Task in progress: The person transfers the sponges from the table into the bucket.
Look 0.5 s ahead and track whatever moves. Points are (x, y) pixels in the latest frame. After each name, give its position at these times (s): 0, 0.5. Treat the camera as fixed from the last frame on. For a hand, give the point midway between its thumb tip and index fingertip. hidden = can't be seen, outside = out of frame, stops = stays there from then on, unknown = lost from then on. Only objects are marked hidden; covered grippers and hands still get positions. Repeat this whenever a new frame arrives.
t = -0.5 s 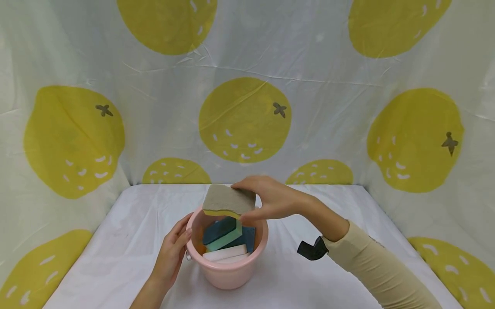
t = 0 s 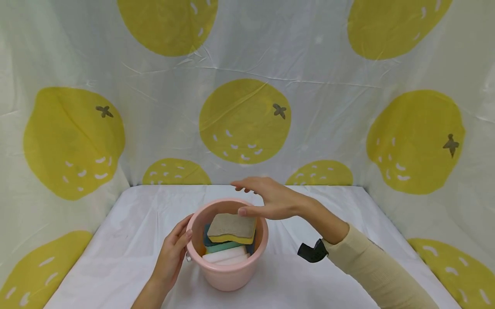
right hand: (239, 198) (250, 199)

